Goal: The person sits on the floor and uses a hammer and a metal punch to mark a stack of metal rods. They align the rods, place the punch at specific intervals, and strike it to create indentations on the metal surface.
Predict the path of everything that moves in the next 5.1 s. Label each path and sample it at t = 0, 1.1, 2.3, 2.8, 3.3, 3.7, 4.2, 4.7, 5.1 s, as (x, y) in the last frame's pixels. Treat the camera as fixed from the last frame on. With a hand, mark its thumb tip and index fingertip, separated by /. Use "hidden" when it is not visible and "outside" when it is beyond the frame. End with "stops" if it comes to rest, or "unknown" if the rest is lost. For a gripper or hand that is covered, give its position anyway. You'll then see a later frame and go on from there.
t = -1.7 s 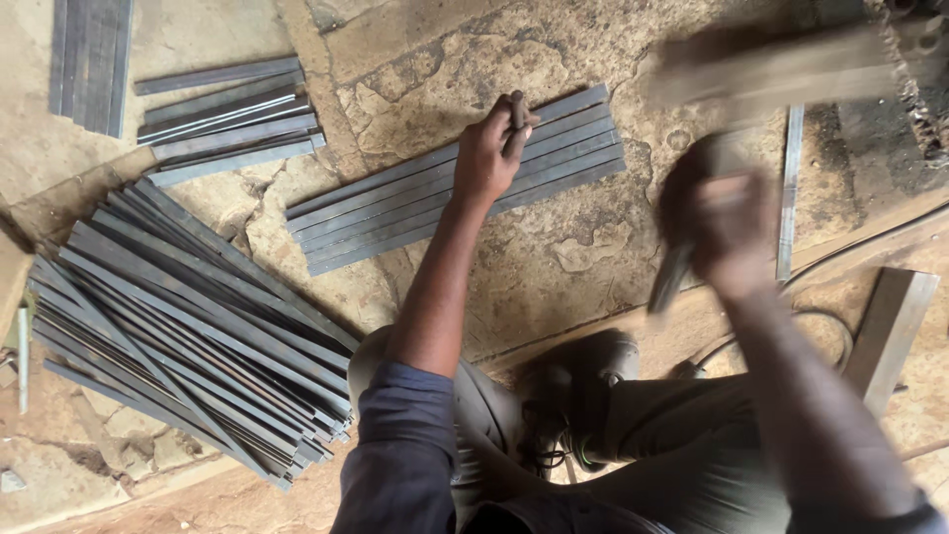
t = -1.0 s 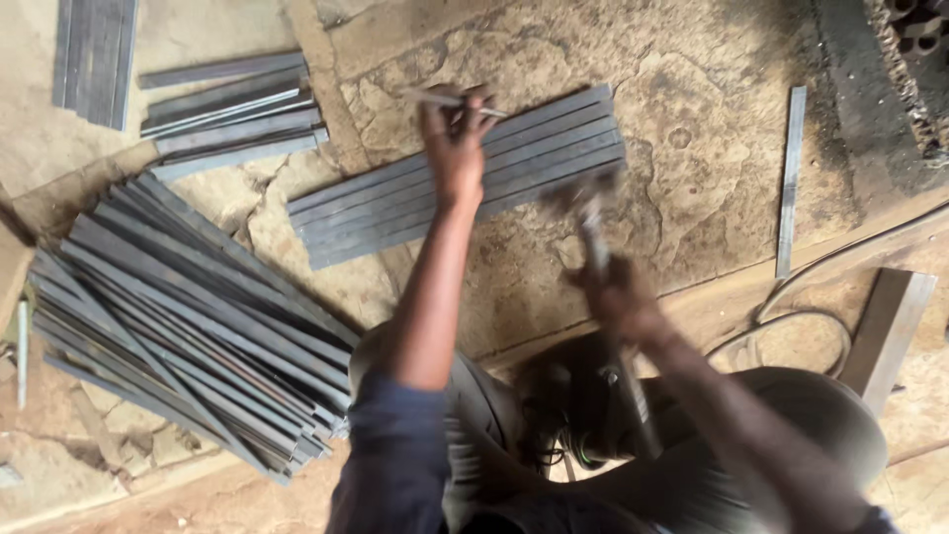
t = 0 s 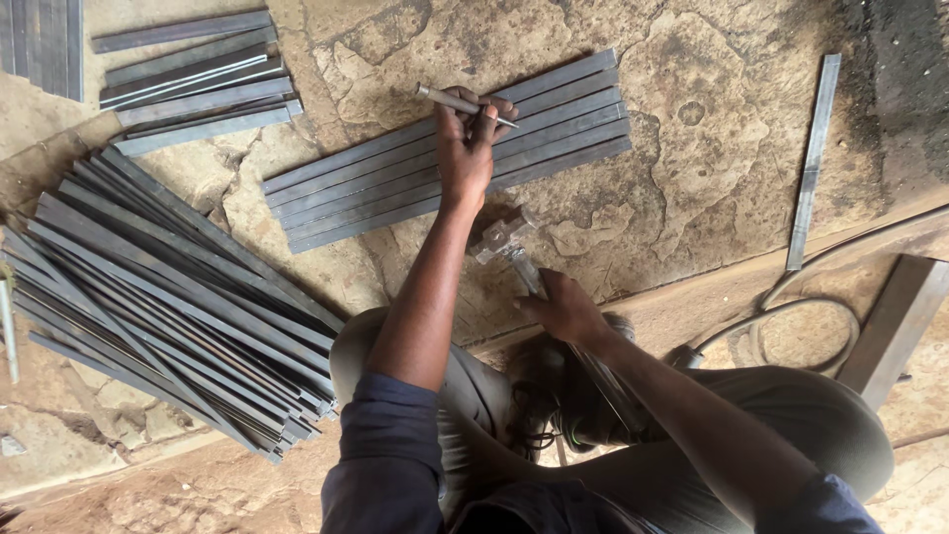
hammer with steel handle: (534, 282) (581, 251) (532, 281) (527, 286) (529, 288) (584, 274) stops
pointed metal punch: (466, 105) (504, 107) (453, 114) (465, 123) (448, 118) (429, 93) (424, 106) (433, 101) (434, 97)
flat grey metal strip: (451, 162) (451, 162) (451, 162) (451, 162) (451, 162) (451, 162) (474, 166) stops
left hand: (490, 108)/(476, 100) (517, 111)/(519, 106) (476, 111)/(465, 106) (490, 128)/(479, 117) (475, 118)/(462, 109) (458, 95)/(442, 82) (448, 100)/(438, 94) (457, 100)/(447, 88) (456, 93)/(450, 82)
right hand: (519, 302)/(536, 292) (553, 255)/(560, 257) (512, 302)/(532, 308) (512, 312)/(521, 316) (517, 314)/(530, 308) (594, 223)/(596, 207) (626, 125)/(620, 112) (630, 132)/(625, 116) (629, 124)/(624, 111)

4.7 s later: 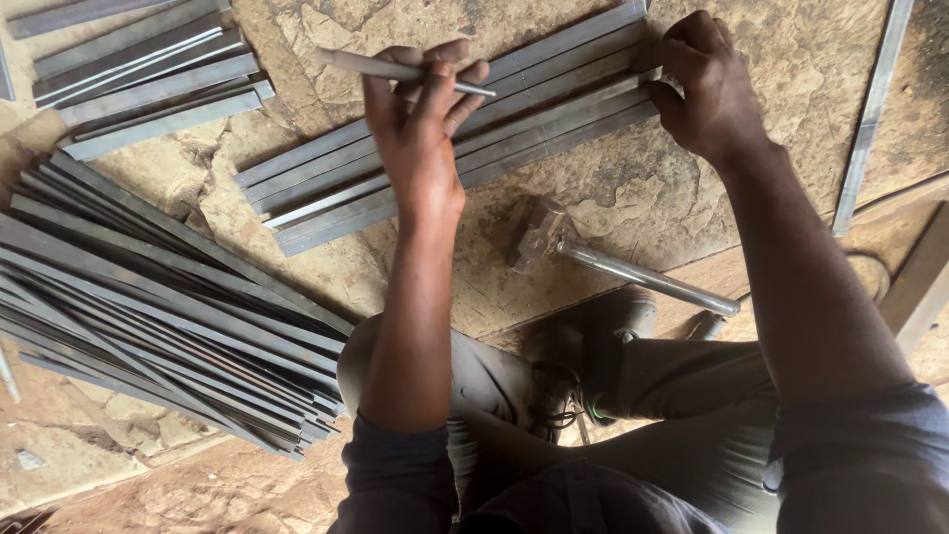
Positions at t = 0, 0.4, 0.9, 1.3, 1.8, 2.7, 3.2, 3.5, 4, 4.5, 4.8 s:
pointed metal punch: (406, 73) (408, 68) (246, 64) (240, 68) (101, 165) (147, 194) (88, 199) (92, 192) (112, 175) (394, 24) (228, 88)
flat grey metal strip: (463, 148) (465, 147) (478, 136) (462, 146) (456, 135) (203, 127) (483, 159) (483, 143) (466, 149) (461, 133) (455, 141)
left hand: (437, 69)/(423, 55) (435, 60)/(426, 45) (292, 50)/(247, 25) (280, 57)/(201, 17) (114, 144)/outside (115, 144)/(139, 124) (27, 196)/(26, 135) (43, 187)/(67, 123) (74, 170)/(48, 104) (414, 24)/(426, 13) (165, 62)/(118, 8)
right hand: (652, 83)/(646, 64) (651, 73)/(645, 57) (673, 78)/(675, 53) (662, 75)/(659, 54) (702, 42)/(704, 25) (526, 118)/(518, 89) (622, 105)/(617, 95) (618, 107)/(612, 93) (701, 39)/(692, 25) (703, 40)/(703, 28) (703, 42)/(703, 32)

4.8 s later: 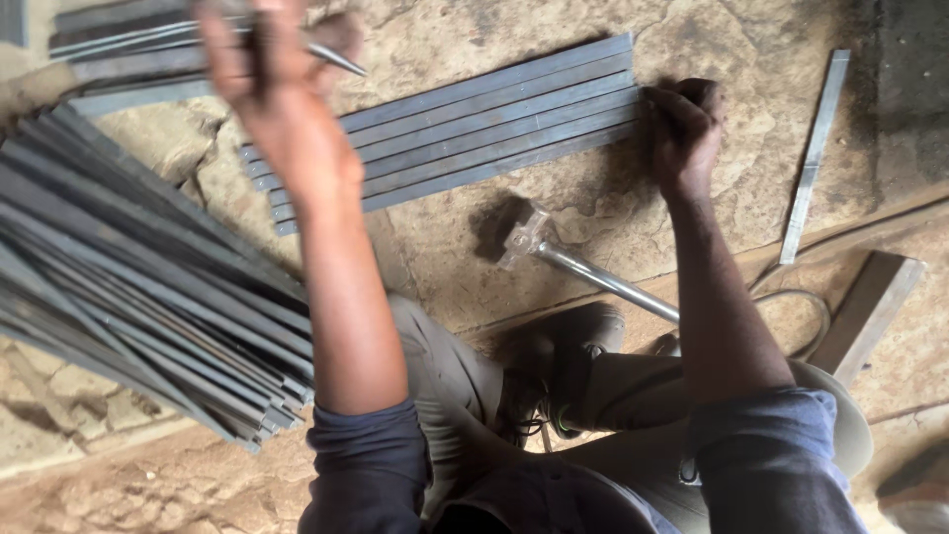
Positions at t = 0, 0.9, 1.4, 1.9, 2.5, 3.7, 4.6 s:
hammer with steel handle: (575, 267) (575, 267) (575, 267) (575, 267) (575, 267) (369, 215) (535, 288)
pointed metal punch: (304, 44) (202, 210) (208, 207) (215, 206) (229, 187) (266, 192) (169, 179)
flat grey metal strip: (457, 147) (426, 158) stops
left hand: (267, 9)/outside (212, 199)/(196, 195) (218, 197)/(205, 195) (228, 194)/(215, 191) (247, 182)/(229, 173) (286, 190)/(278, 191) (162, 160)/(154, 143)
right hand: (656, 102)/(657, 94) (545, 178)/(542, 144) (456, 252)/(454, 192) (446, 262)/(446, 201) (549, 264)/(574, 229) (348, 249)/(363, 256) (524, 273)/(540, 305)

